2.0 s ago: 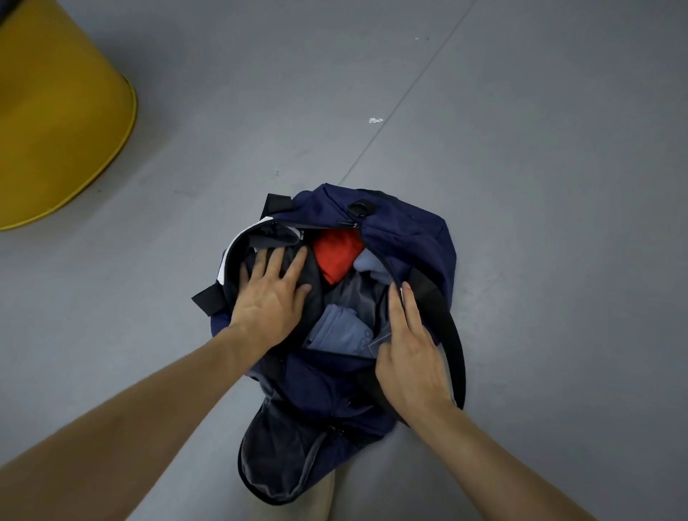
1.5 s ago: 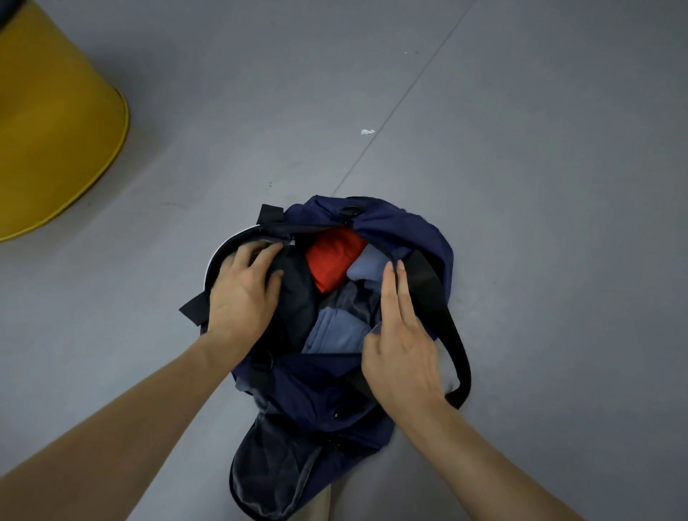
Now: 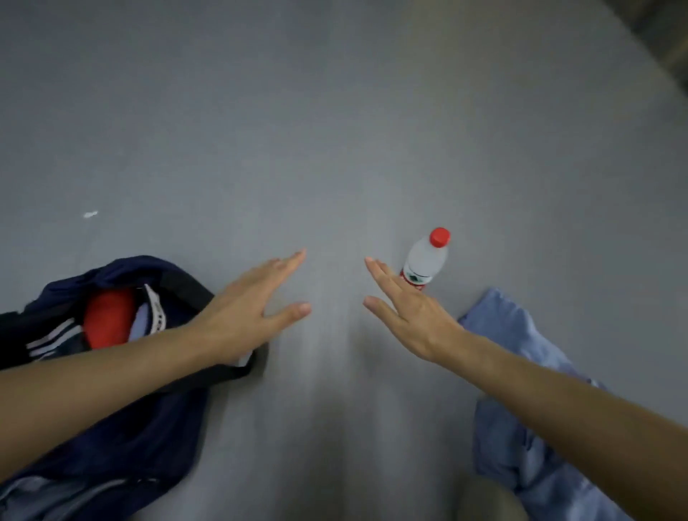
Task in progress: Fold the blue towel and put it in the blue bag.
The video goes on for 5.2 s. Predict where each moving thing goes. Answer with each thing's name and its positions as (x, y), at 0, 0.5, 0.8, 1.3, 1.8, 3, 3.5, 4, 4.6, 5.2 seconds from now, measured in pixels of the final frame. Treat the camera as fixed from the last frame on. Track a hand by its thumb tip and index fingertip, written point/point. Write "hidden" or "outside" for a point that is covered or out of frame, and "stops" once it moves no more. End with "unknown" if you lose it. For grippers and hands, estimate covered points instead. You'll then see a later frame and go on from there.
blue yoga fitness towel: (559, 478) (559, 478) (569, 478) (573, 476) (639, 450) hidden hidden hidden hidden hidden
left hand: (310, 302)/(305, 250) (503, 365)/(501, 323) (491, 371)/(495, 342) (457, 372)/(461, 357) (511, 419)/(524, 406) unknown
right hand: (367, 299)/(368, 256) (538, 396)/(538, 359) (556, 372)/(553, 374) (614, 404)/(615, 410) outside unknown

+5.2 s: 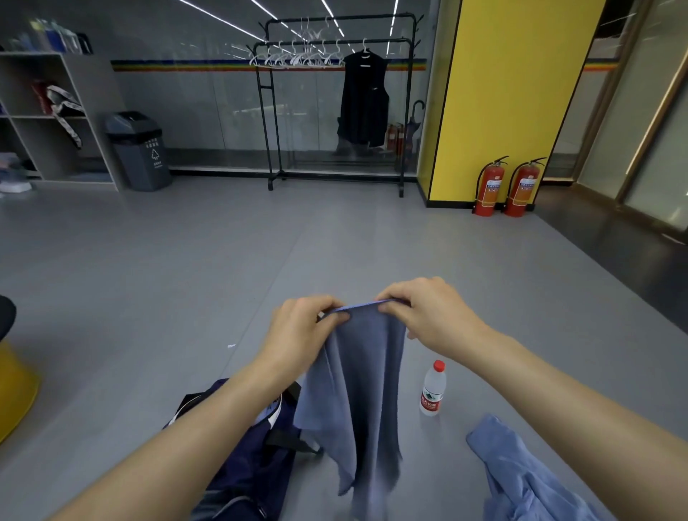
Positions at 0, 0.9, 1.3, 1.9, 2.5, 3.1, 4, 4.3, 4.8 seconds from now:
blue yoga fitness towel: (357, 392) (376, 295) (367, 379) (365, 470) (366, 440) (364, 427) (364, 441) (365, 464) (365, 502)
left hand: (342, 312)/(345, 316) (316, 255)/(323, 253) (309, 396)/(317, 390) outside (341, 385)/(339, 371) (339, 363)/(339, 363) (330, 359)/(331, 359) (329, 432)/(330, 431) outside
right hand: (386, 301)/(375, 309) (447, 260)/(440, 256) (416, 394)/(410, 393) outside (385, 383)/(389, 373) (374, 370)/(375, 361) (401, 363)/(402, 365) (415, 437)/(415, 443) outside

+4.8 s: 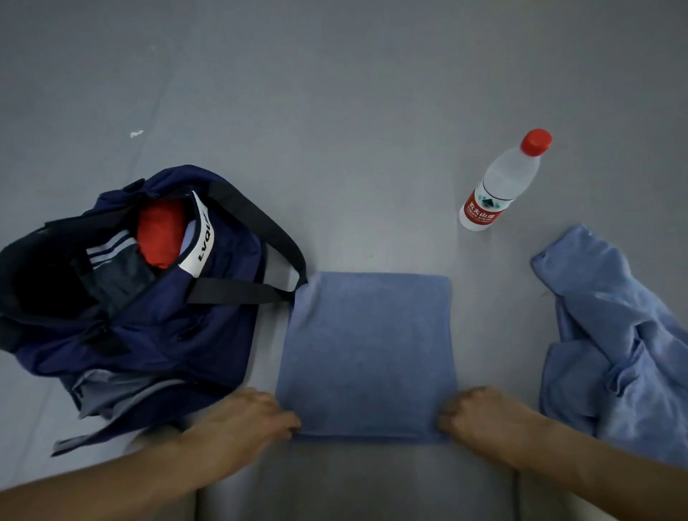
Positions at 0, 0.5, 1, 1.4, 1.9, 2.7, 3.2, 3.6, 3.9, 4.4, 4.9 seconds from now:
blue yoga fitness towel: (369, 357) (383, 352) (383, 352) (383, 352) (386, 341) (392, 315) (387, 341) (388, 328) (388, 328) (394, 293) (385, 323)
left hand: (284, 442)/(290, 428) (349, 312)/(353, 273) (354, 295)/(345, 257) (328, 268)/(330, 260) (334, 261)/(330, 256) (321, 273)/(318, 273) (357, 358)/(362, 329) (376, 328)/(376, 290) (352, 303)/(360, 276) (342, 257)/(339, 256) (354, 334)/(343, 324)
right hand: (457, 446)/(460, 434) (412, 318)/(420, 287) (452, 301)/(454, 262) (435, 291)/(435, 275) (445, 273)/(437, 257) (475, 287)/(471, 290) (414, 356)/(411, 330) (410, 340)/(403, 301) (425, 312)/(417, 292) (455, 274)/(456, 275) (433, 336)/(442, 339)

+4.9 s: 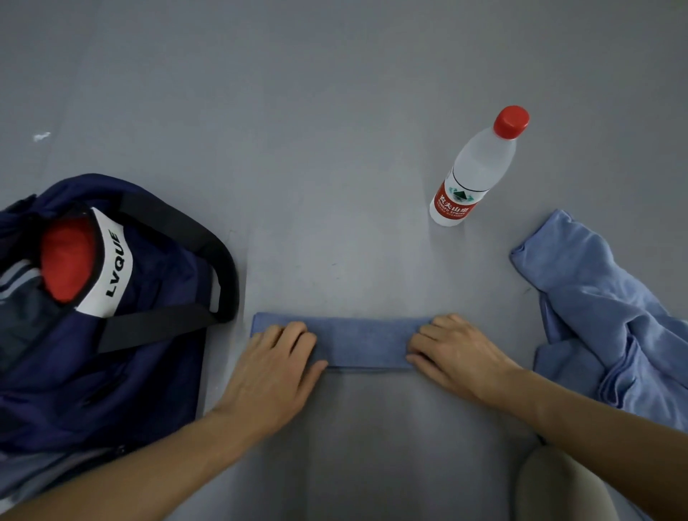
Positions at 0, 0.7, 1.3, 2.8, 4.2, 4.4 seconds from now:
blue yoga fitness towel: (355, 343) (349, 318) (340, 295) (329, 295) outside outside
left hand: (318, 360)/(306, 348) (343, 309)/(347, 273) (347, 313)/(351, 308) (336, 299)/(325, 276) (19, 271)/(6, 234) outside
right hand: (410, 353)/(420, 354) (390, 395)/(351, 363) (371, 329)/(381, 346) (347, 330)/(344, 285) (50, 265)/(82, 240) (34, 246)/(67, 222)

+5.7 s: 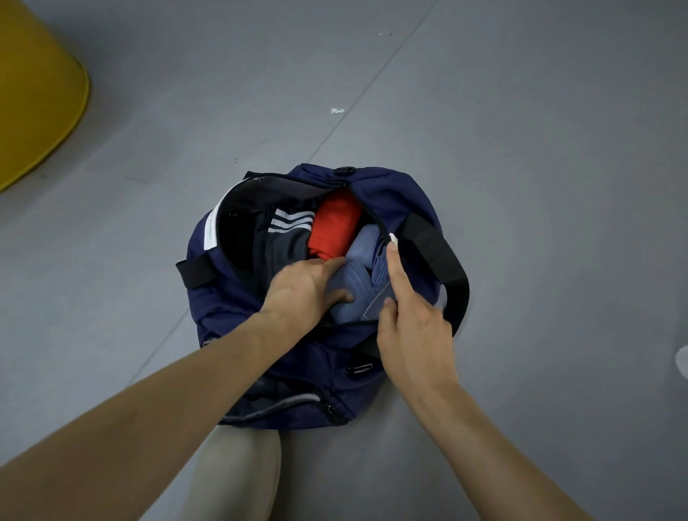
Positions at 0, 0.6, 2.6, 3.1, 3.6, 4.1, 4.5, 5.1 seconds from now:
navy blue duffel bag: (317, 306) (306, 303) (293, 274) stops
blue yoga fitness towel: (350, 290) (347, 289) (367, 294) stops

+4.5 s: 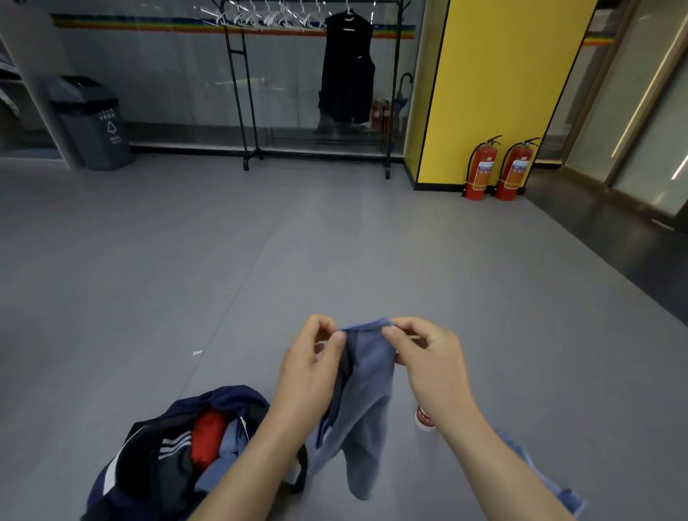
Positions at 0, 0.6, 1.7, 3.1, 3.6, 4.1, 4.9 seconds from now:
blue yoga fitness towel: (357, 403) (357, 390) (325, 448) (366, 315) (362, 438) (368, 490) (365, 457)
left hand: (340, 332)/(343, 342) (293, 353)/(298, 361) (330, 351)/(339, 351) (279, 277)/(285, 279) (297, 510)/(301, 512) outside (328, 374)/(329, 364)
right hand: (386, 330)/(377, 331) (423, 311)/(425, 325) (364, 348)/(344, 345) (453, 292)/(454, 298) (430, 519)/outside outside (399, 387)/(399, 373)

